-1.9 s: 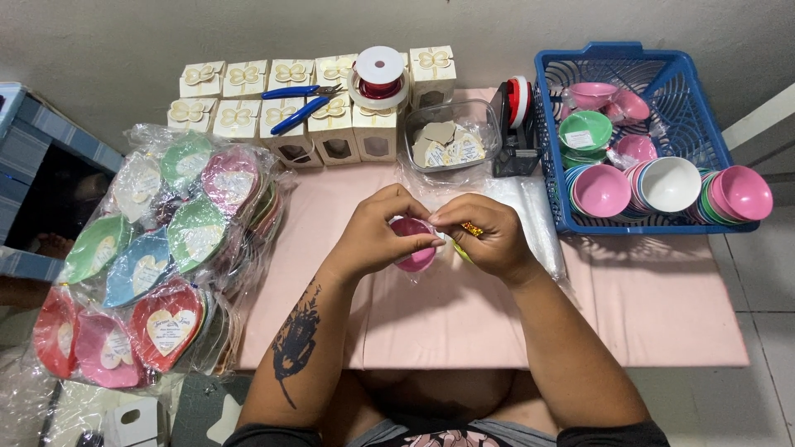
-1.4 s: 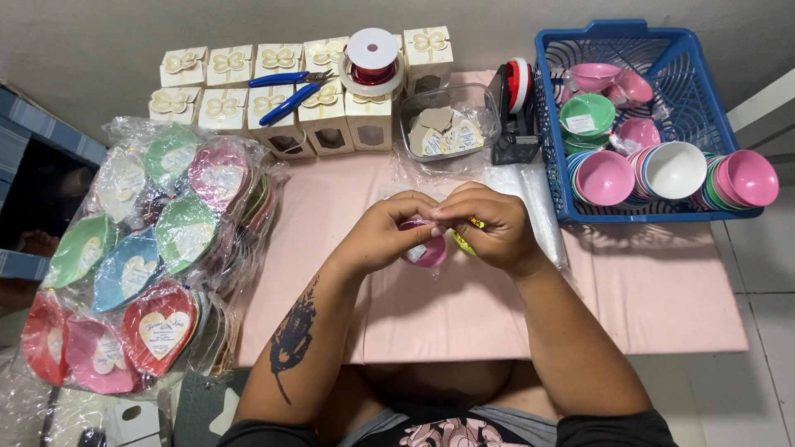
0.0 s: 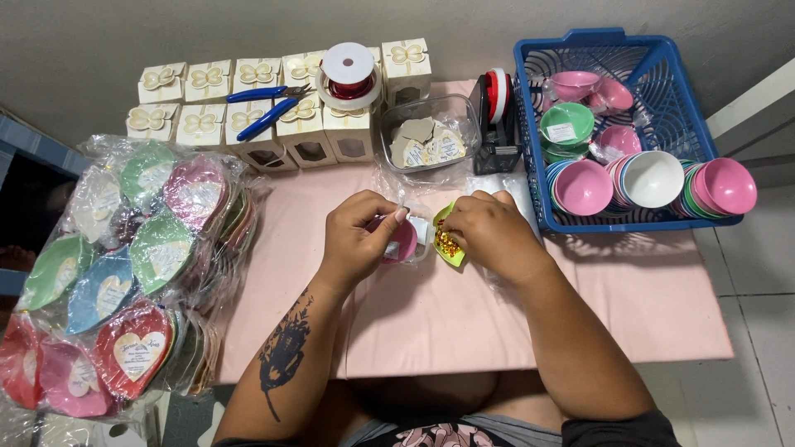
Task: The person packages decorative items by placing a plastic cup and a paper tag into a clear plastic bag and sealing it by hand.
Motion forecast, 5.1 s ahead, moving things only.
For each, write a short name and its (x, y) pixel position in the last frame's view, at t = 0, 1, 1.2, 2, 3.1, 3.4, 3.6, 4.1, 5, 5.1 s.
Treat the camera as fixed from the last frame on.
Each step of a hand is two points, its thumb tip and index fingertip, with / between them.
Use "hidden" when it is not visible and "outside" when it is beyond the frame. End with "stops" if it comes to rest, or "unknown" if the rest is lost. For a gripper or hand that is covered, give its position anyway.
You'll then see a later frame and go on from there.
pink cup with paper tag in clear bag: (399, 240) (401, 243) (402, 243) (403, 247) (411, 249) stops
gold twist tie: hidden hidden hidden (447, 221) (424, 225) (425, 224) stops
left hand: (404, 211)/(403, 215) (412, 219)/(410, 221) (412, 220)/(411, 223) (416, 223)/(414, 227) (420, 228)/(419, 226) (419, 233)/(419, 232) (422, 230)/(424, 226) stops
right hand: (453, 234)/(447, 233) (454, 231)/(454, 226) (455, 230)/(457, 228) (459, 227)/(449, 220) (425, 227)/(424, 216) (426, 233)/(422, 210) (425, 228)/(424, 222) (436, 217)/(437, 210) (436, 216)/(431, 213) (432, 215)/(428, 213)

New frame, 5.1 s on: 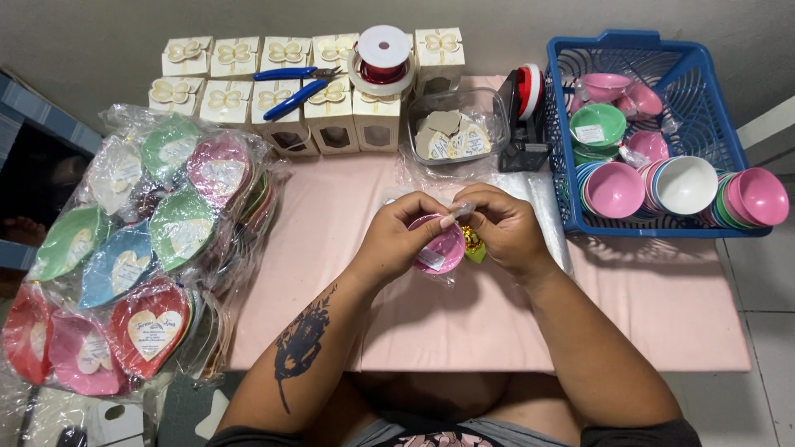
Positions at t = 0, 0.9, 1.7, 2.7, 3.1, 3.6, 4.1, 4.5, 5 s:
right hand: (459, 211)/(454, 208) (453, 227)/(454, 193) (456, 212)/(455, 205) (459, 207)/(459, 199) (457, 209)/(455, 201) (459, 211)/(455, 205) (461, 204)/(457, 195) (455, 207)/(452, 201) (452, 214)/(461, 174)

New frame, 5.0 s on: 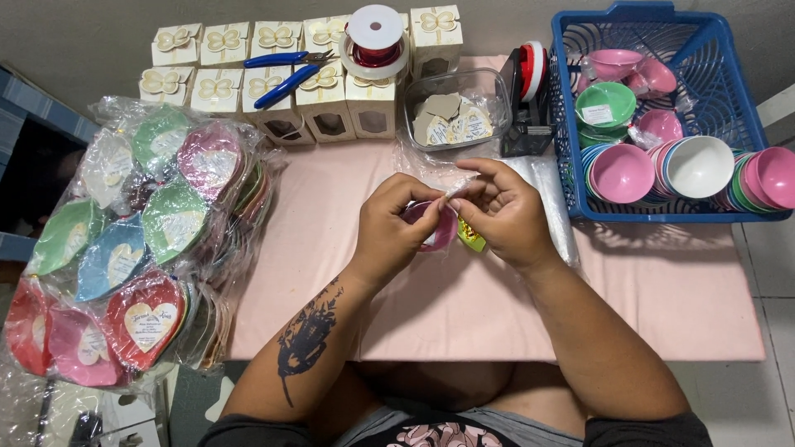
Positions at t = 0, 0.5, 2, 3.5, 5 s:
pink cup with paper tag in clear bag: (432, 226) (436, 218) (431, 237) (436, 244) (438, 225)
left hand: (446, 202)/(444, 195) (447, 202)/(444, 206) (450, 218)/(447, 215) (452, 214)/(453, 215) (446, 203)/(446, 194)
right hand: (452, 204)/(460, 162) (455, 205)/(461, 169) (459, 216)/(461, 211) (460, 197)/(454, 197) (459, 197)/(457, 189)

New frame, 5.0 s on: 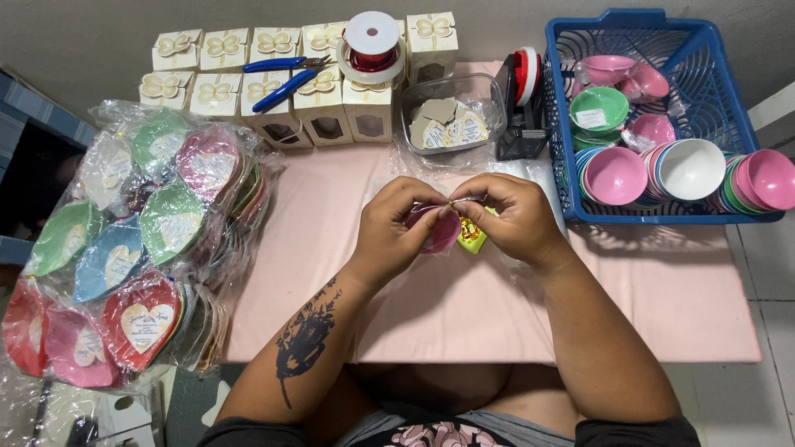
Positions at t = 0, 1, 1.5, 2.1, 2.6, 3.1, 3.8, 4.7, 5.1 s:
pink cup with paper tag in clear bag: (436, 230) (447, 200) (457, 175) (504, 157) (705, 105) stops
left hand: (444, 209)/(444, 199) (417, 190)/(421, 166) (410, 196)/(409, 162) (421, 201)/(422, 171) (420, 195)/(424, 181) (429, 209)/(437, 198) (527, 277)/(538, 233) (528, 243)/(528, 233) (533, 262)/(525, 247)
right hand: (458, 202)/(455, 195) (481, 177)/(477, 170) (499, 173)/(498, 163) (539, 158)/(537, 147) (717, 121)/(770, 85) (555, 309)/(550, 306) (545, 275)/(545, 248) (551, 251)/(549, 248) (554, 248)/(548, 251)

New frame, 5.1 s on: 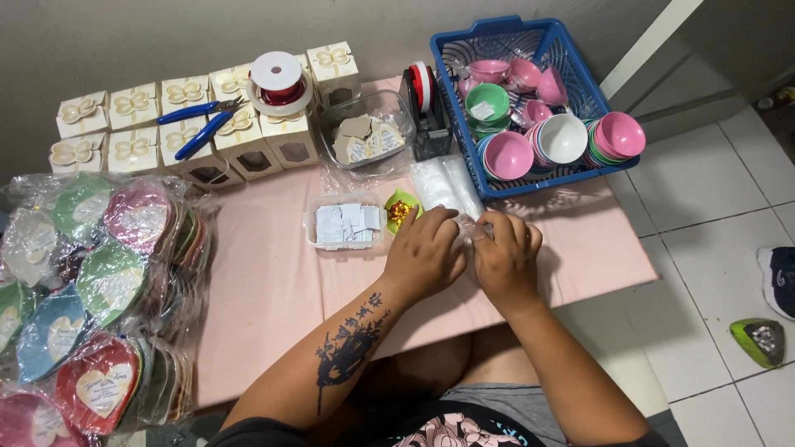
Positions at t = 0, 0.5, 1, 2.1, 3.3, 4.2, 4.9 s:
clear plastic bag: hidden (447, 199) (452, 202) (475, 236) (376, 219) (367, 214) (372, 204)
left hand: (463, 246)/(452, 234) (457, 245)/(456, 222) (458, 242)/(455, 218) (452, 239)/(459, 215) (342, 210)/(352, 214) (317, 207)/(329, 207) (331, 210)/(340, 208)
right hand: (475, 230)/(472, 233) (473, 229)/(481, 242) (476, 234)/(482, 243) (500, 270)/(503, 274) (399, 206)/(384, 199) (396, 195)/(403, 184) (406, 201)/(418, 165)

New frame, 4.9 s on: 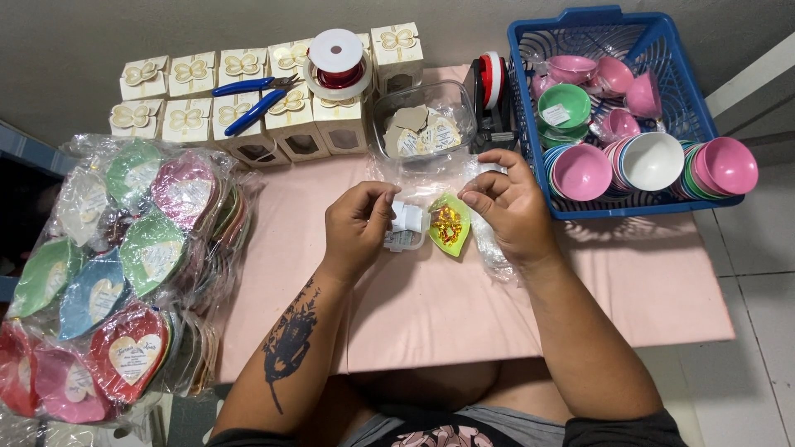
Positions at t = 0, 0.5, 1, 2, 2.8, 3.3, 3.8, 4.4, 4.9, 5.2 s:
pink plastic cup: (581, 171) (581, 171) (581, 171) (581, 171) (572, 174) (576, 169) (465, 168) (425, 189) (412, 195) (435, 182)
clear plastic bag: (429, 192) (430, 193) (414, 198) (399, 198) (394, 196) (389, 195) (354, 175) (345, 185) (387, 191) (392, 195)
left hand: (386, 193)/(395, 192) (392, 197)/(398, 202) (397, 234)/(401, 162) (388, 196)/(407, 194) (388, 196)/(406, 194) (386, 196)/(404, 194) (356, 182)/(379, 181) (393, 194)/(391, 172) (417, 198)/(403, 164) (369, 190)/(391, 153)
right hand: (465, 194)/(484, 157) (488, 178)/(505, 141) (501, 176)/(502, 131) (579, 147)/(571, 135) (582, 154)/(585, 154) (595, 145)/(591, 146) (500, 151)/(497, 147) (458, 173)/(459, 170) (443, 185)/(445, 173) (471, 159)/(467, 157)

